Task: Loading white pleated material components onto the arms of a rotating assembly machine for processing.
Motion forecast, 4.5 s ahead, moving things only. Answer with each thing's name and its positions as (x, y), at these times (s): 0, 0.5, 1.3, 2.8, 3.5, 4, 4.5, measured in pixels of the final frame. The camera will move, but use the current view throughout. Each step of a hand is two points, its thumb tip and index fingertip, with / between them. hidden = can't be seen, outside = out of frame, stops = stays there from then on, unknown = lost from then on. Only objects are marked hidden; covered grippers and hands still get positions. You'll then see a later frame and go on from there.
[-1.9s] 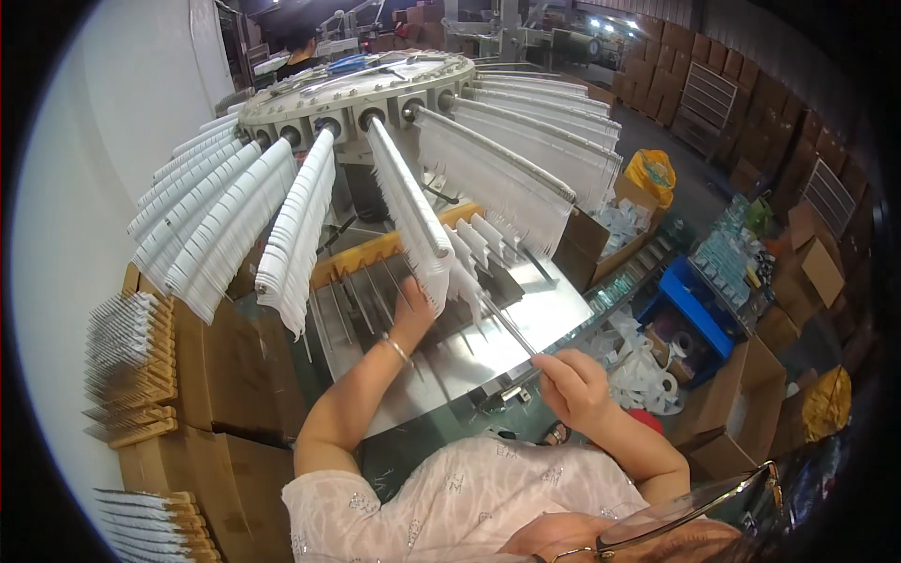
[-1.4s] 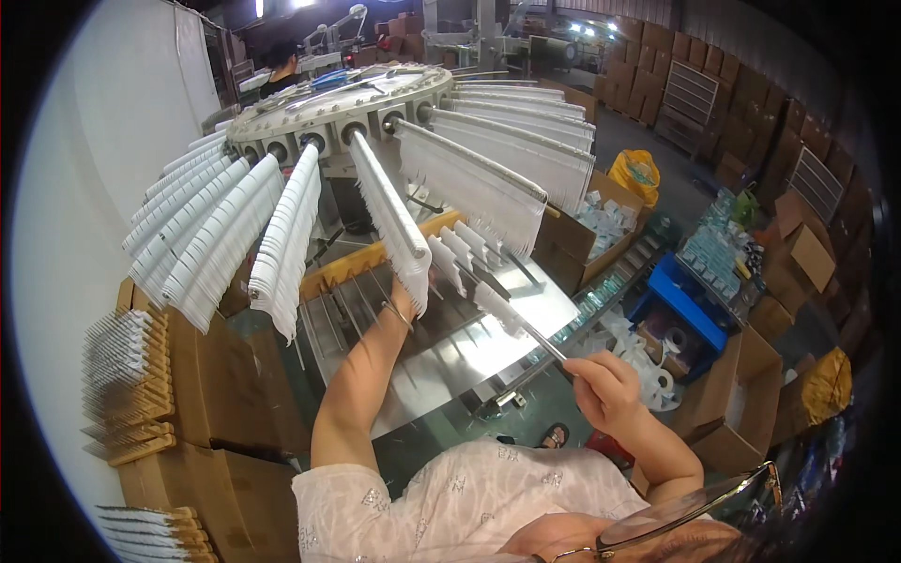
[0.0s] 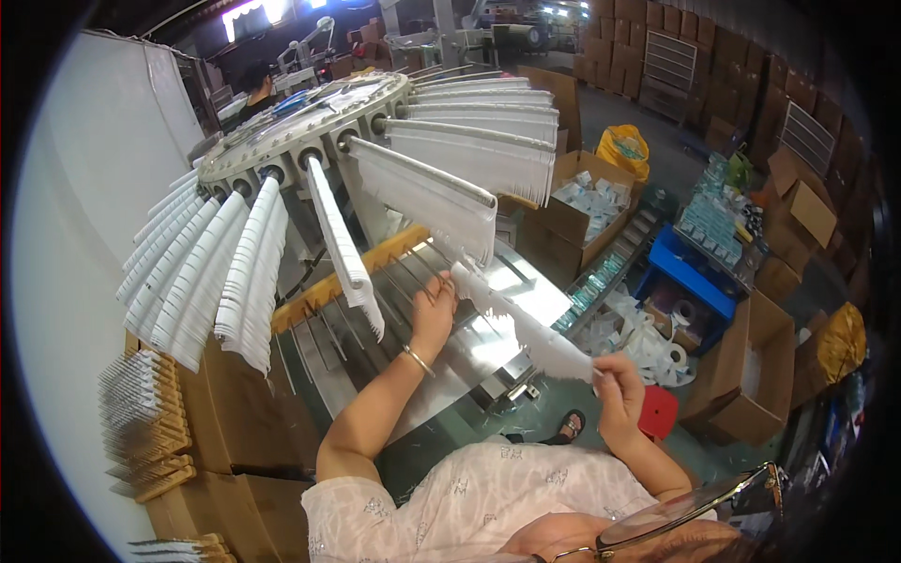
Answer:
thin metal transfer rod: (524, 318) (606, 335) (580, 157) (571, 146) (545, 120) (522, 83) (462, 85)
row of white pleated pieces: (524, 325) (609, 340) (579, 152) (569, 158) (548, 128) (520, 94) (449, 100)
left hand: (449, 283)/(459, 284) (521, 326)/(506, 348) (609, 214)/(613, 214) (518, 153)/(517, 151) (495, 125)/(495, 122) (471, 95)/(469, 79) (548, 184)/(550, 167)
right hand: (608, 377)/(600, 366) (693, 318)/(688, 307) (619, 211)/(616, 207) (612, 135)/(608, 134) (588, 111)/(583, 111) (567, 81)/(560, 82) (502, 76)/(493, 80)

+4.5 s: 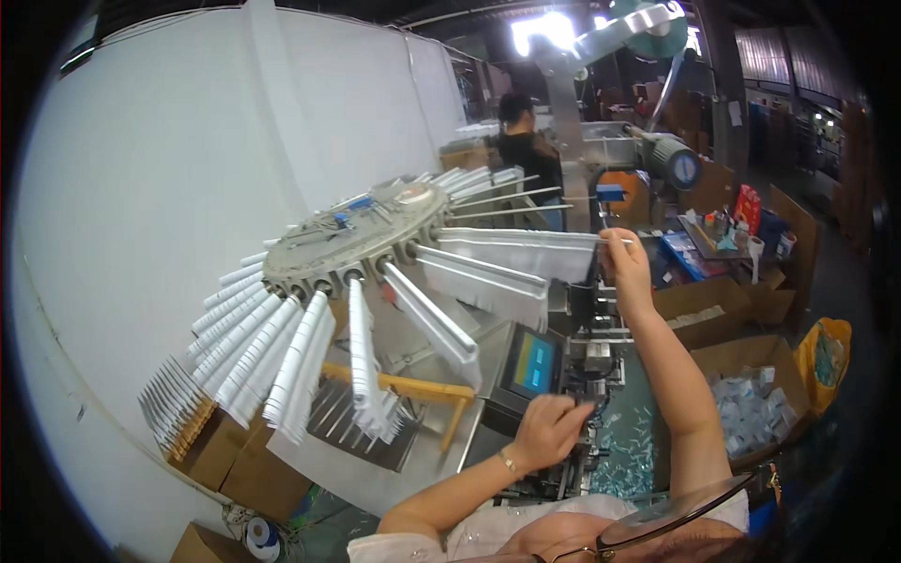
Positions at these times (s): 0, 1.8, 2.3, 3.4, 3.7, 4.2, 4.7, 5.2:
thin metal transfer rod: (542, 235) (547, 236) (568, 240) (740, 297) (562, 413) (553, 433) stops
left hand: (577, 421)/(590, 405) (448, 485)/(451, 484) (446, 484)/(449, 482) (477, 480)/(481, 472) (526, 452)/(533, 418) (501, 474)/(504, 447) stops
right hand: (614, 234)/(603, 236) (632, 227)/(615, 246) (657, 227)/(637, 246) (766, 288)/(754, 306) (638, 346)/(620, 378) (574, 260)/(573, 256) (572, 265)/(571, 268) (581, 284)/(581, 288)

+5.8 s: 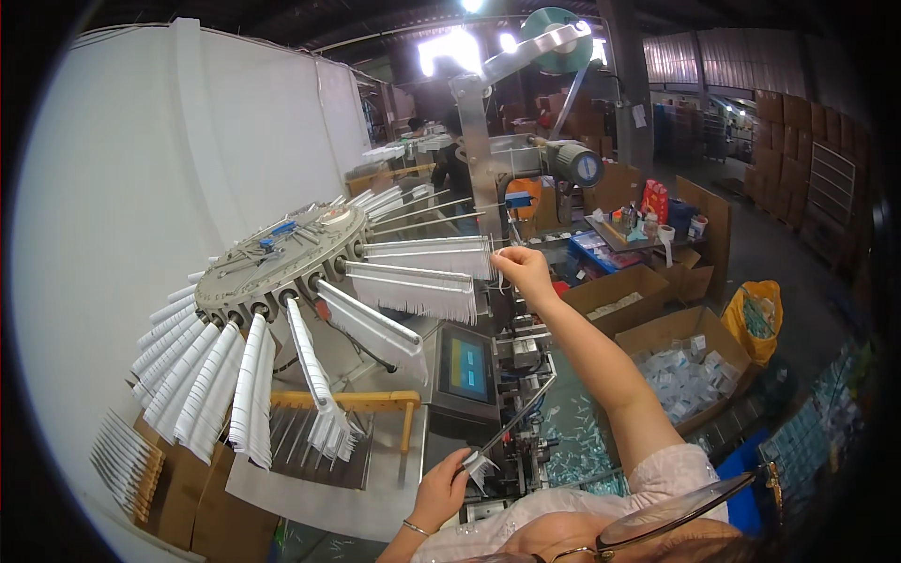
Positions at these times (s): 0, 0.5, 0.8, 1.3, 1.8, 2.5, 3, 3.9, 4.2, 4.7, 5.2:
thin metal transfer rod: (511, 424) (487, 397) (508, 401) (514, 407) (503, 433) (323, 528) (334, 511) (375, 516) (377, 553) (318, 500) (330, 453)
row of white pleated pieces: hidden hidden hidden hidden (323, 421) (336, 466) (348, 500) (372, 528) outside (313, 510) (326, 459)
left hand: (468, 473)/(468, 451) (454, 456)/(446, 430) (465, 457)/(459, 430) (473, 463)/(468, 434) (494, 475)/(500, 440) (362, 404)/(368, 413) (360, 459)/(354, 468) (358, 463)/(371, 462) (328, 491)/(334, 488) (273, 484)/(279, 482) (265, 441)/(259, 417)
right hand: (495, 260)/(496, 265) (528, 354)/(524, 356) (545, 350)/(538, 339) (567, 380)/(571, 341) (469, 517)/(472, 512) outside outside outside outside (367, 524)/(367, 522) (405, 457)/(407, 439)

